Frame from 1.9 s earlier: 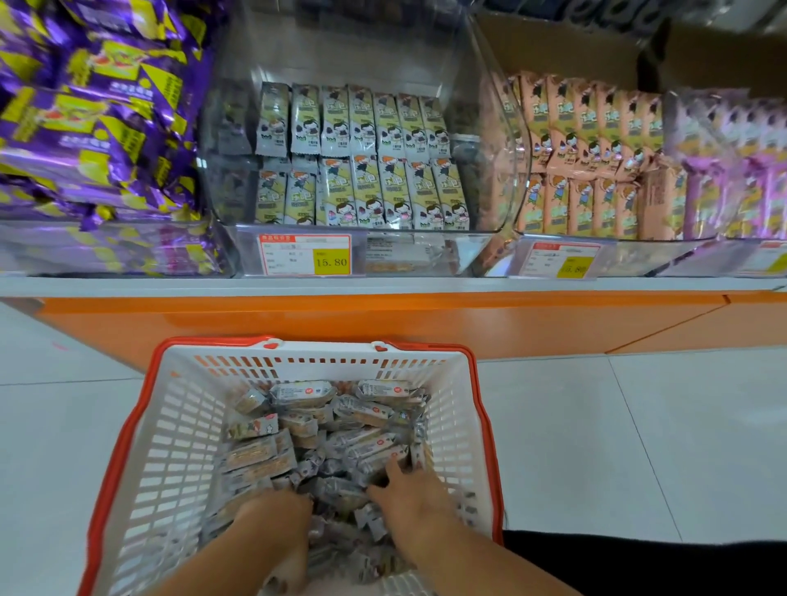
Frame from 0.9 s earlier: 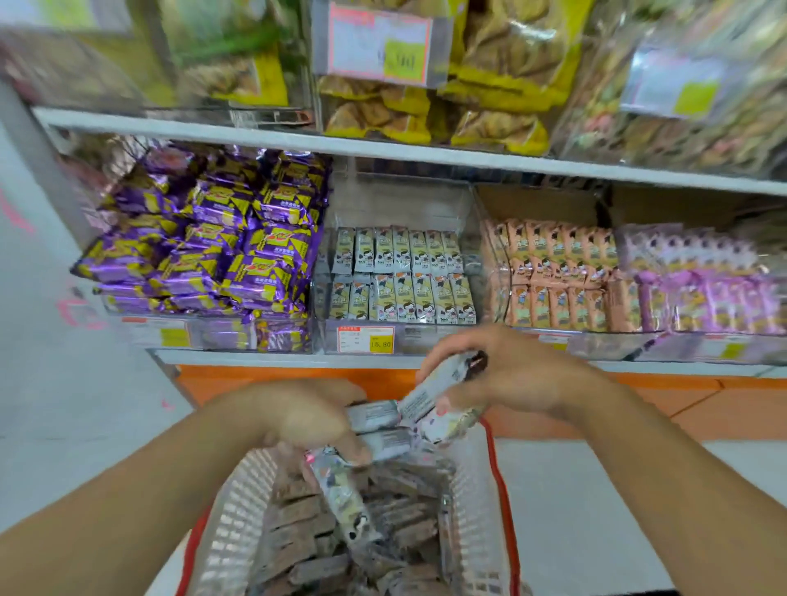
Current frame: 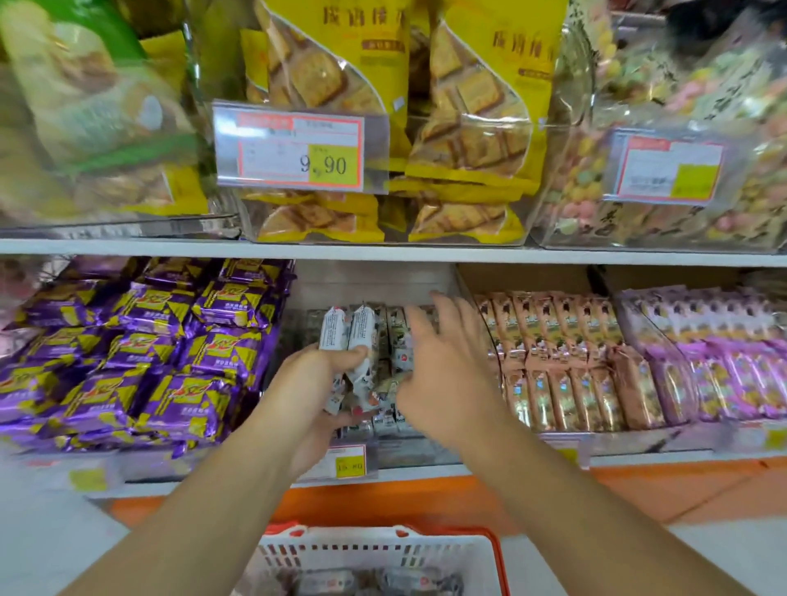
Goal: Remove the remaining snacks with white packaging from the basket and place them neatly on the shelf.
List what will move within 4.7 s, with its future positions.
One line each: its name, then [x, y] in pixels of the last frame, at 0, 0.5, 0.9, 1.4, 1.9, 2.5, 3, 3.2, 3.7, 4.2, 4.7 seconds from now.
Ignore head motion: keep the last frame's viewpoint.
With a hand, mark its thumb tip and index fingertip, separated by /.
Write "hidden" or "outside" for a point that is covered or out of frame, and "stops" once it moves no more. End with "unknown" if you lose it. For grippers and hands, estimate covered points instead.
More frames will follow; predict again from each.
white snack packet: [363, 350] [362, 338] [340, 324] [332, 382] hidden hidden hidden hidden hidden hidden hidden
white snack packet: [332, 344] [322, 349] [286, 339] [277, 346] [326, 357] [318, 346] [297, 340] [297, 340] [297, 340] hidden hidden
white snack packet: hidden hidden hidden hidden [397, 422] [397, 422] [376, 385] [387, 376] [373, 368] [323, 323] [309, 324]
left hand: [373, 350]/[367, 341] [348, 350]/[364, 334] [320, 345]/[301, 345] [304, 343]/[291, 385] [339, 365]/[342, 349] [336, 455]/[337, 425] [349, 411]/[344, 365] [355, 402]/[347, 365] [352, 382]/[348, 360] [346, 416]/[342, 389] [351, 411]/[345, 402]
right hand: [401, 378]/[410, 304] [361, 350]/[370, 294] [333, 338]/[338, 296] [313, 412]/[316, 373] [341, 339]/[339, 331] [334, 349]/[314, 338] [394, 399]/[381, 377] [399, 354]/[396, 355] [405, 381]/[381, 351] [312, 335]/[347, 335] [384, 371]/[364, 340]

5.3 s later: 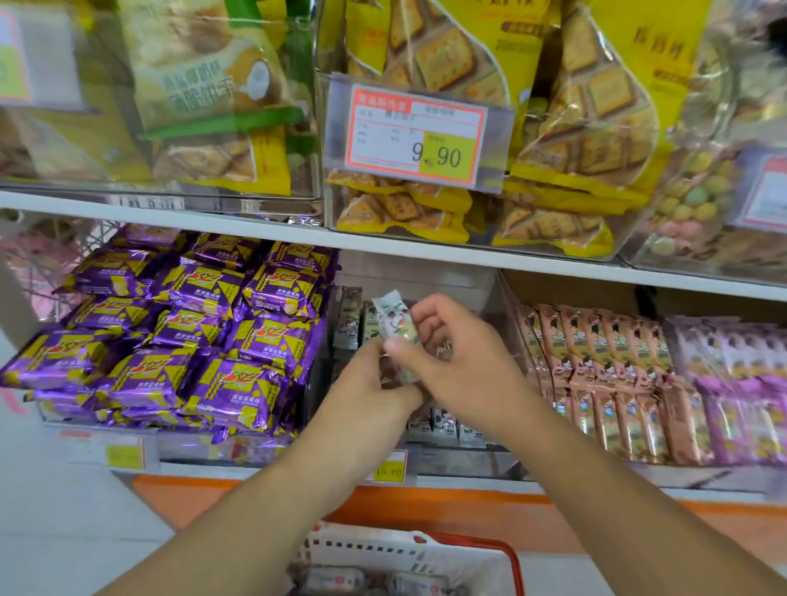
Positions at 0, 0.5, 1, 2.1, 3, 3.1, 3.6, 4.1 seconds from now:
white snack packet: [397, 324] [411, 360] [374, 318] stops
white snack packet: hidden hidden hidden [436, 384] [393, 322] stops
left hand: [423, 390]/[426, 351] [426, 364]/[416, 339] [400, 413]/[398, 389] [413, 365]/[401, 342] [404, 410]/[397, 410] [402, 413]/[401, 404] outside outside
right hand: [392, 343]/[407, 330] [438, 371]/[412, 338] [359, 307]/[389, 316] [426, 361]/[408, 338] [401, 306]/[409, 317] [423, 322]/[420, 319] outside outside

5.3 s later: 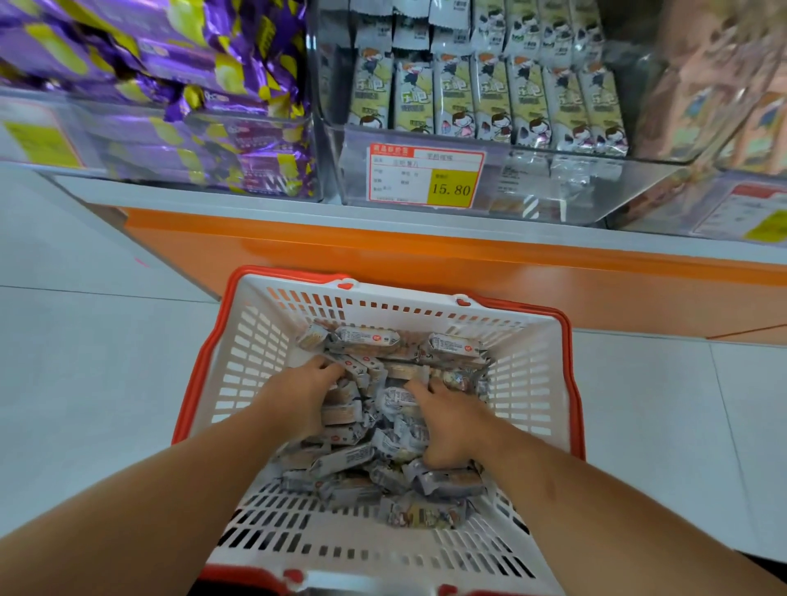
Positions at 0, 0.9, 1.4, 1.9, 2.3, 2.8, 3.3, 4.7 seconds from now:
right hand: [428, 459]/[407, 382] outside [513, 115]/outside outside outside outside outside outside

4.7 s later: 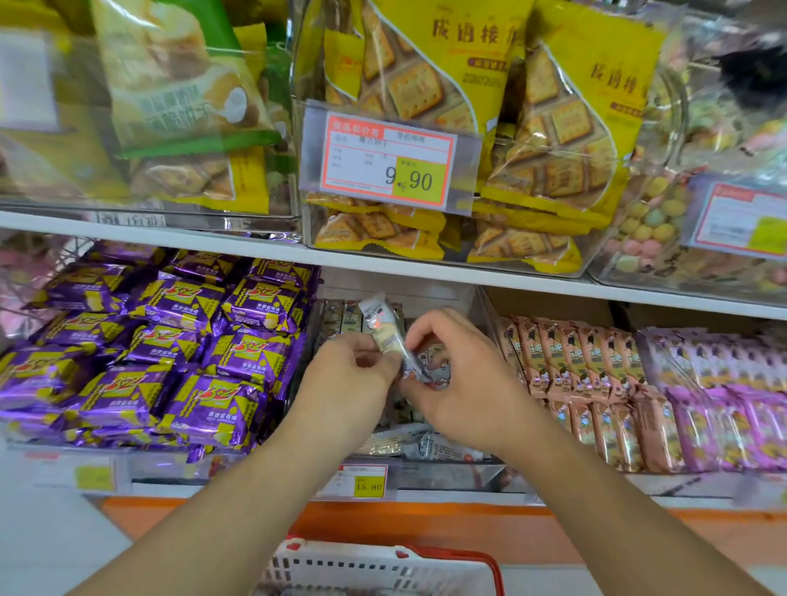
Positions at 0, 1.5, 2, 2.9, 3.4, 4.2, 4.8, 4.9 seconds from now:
white snack packet: [391, 337] [413, 333] [421, 330] stops
white snack packet: [436, 393] [436, 393] [414, 348] [414, 360] [435, 335] [442, 341] stops
white snack packet: hidden hidden hidden hidden hidden [389, 386] [397, 343] [403, 344]
left hand: [396, 344]/[394, 346] [393, 386]/[389, 378] [411, 357]/[403, 370] [397, 339]/[405, 346] [400, 370]/[411, 346] [371, 409]/[370, 365] [389, 355]/[387, 343] [396, 358]/[393, 351]
right hand: [402, 382]/[409, 349] [435, 339]/[423, 328] [414, 375]/[415, 344] [435, 373]/[414, 348] [437, 328]/[454, 326] [392, 403]/[395, 398] [397, 385]/[413, 338] [404, 382]/[411, 343]

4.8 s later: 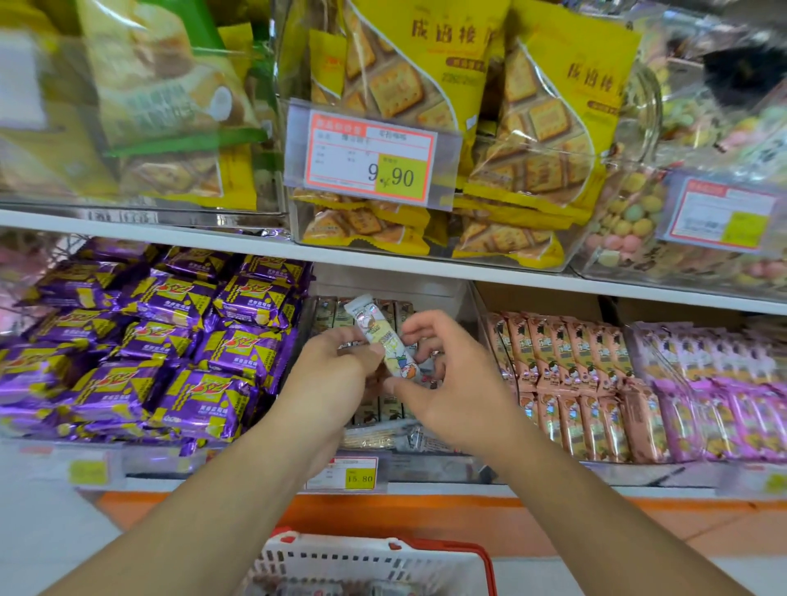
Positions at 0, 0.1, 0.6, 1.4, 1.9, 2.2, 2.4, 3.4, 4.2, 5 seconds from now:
white snack packet: [385, 338] [390, 338] [404, 329] [450, 325] stops
white snack packet: [438, 440] [438, 440] [438, 440] [438, 440] [427, 434] [422, 399] [413, 358] hidden hidden [468, 427]
white snack packet: [376, 435] [376, 435] [376, 435] [376, 435] [376, 435] [376, 435] [376, 435] [376, 435] [408, 382] [408, 371]
left hand: [379, 350]/[377, 338] [385, 353]/[383, 346] [389, 364]/[392, 350] [389, 380]/[407, 380] [408, 413]/[398, 425] [391, 375]/[392, 378] [399, 347]/[399, 352] [395, 431]/[382, 430] [385, 365]/[404, 374] [398, 371]/[407, 362]
right hand: [386, 379]/[402, 333] [393, 376]/[400, 338] [398, 345]/[419, 343] [435, 367]/[442, 338] [459, 436]/[445, 420] [427, 415]/[433, 394] [412, 380]/[425, 351] [449, 406]/[444, 383] [414, 376]/[411, 364] [452, 375]/[429, 301]

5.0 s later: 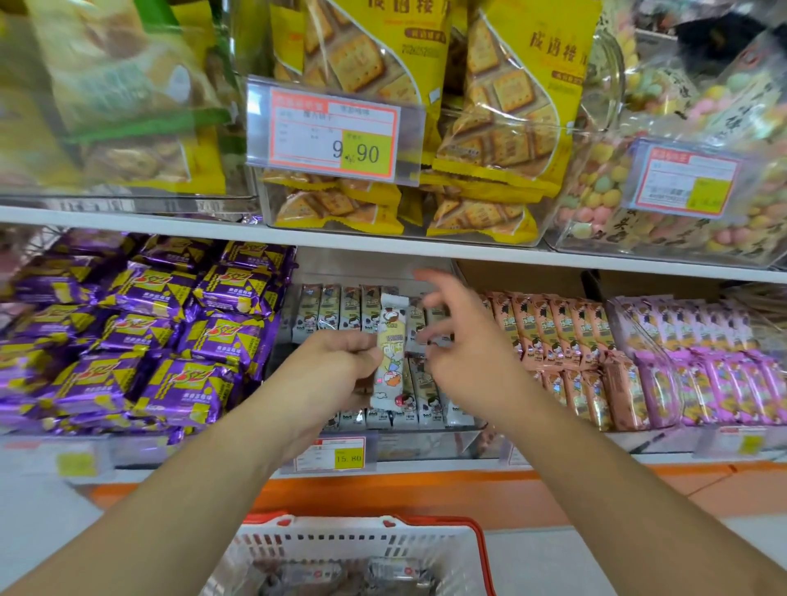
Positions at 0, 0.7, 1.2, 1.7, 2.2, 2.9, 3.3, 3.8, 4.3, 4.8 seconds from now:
white snack packet: [390, 351] hidden hidden hidden hidden hidden hidden [439, 379] stops
white snack packet: hidden hidden hidden [373, 342] [367, 329] [403, 377] [407, 376] stops
left hand: [382, 353]/[390, 344] [329, 411]/[324, 377] [314, 409]/[322, 363] [369, 359]/[361, 315] [365, 321]/[335, 293] [387, 384]/[399, 385] [380, 407]/[381, 414] outside/[245, 594] outside/[267, 588] outside
right hand: [435, 354]/[410, 283] [396, 375]/[408, 343] [427, 379]/[416, 349] [422, 364]/[403, 329] [392, 374]/[372, 328] [392, 374]/[394, 347] [413, 390]/[391, 399] outside/[398, 589] outside/[395, 564] outside/[385, 575]

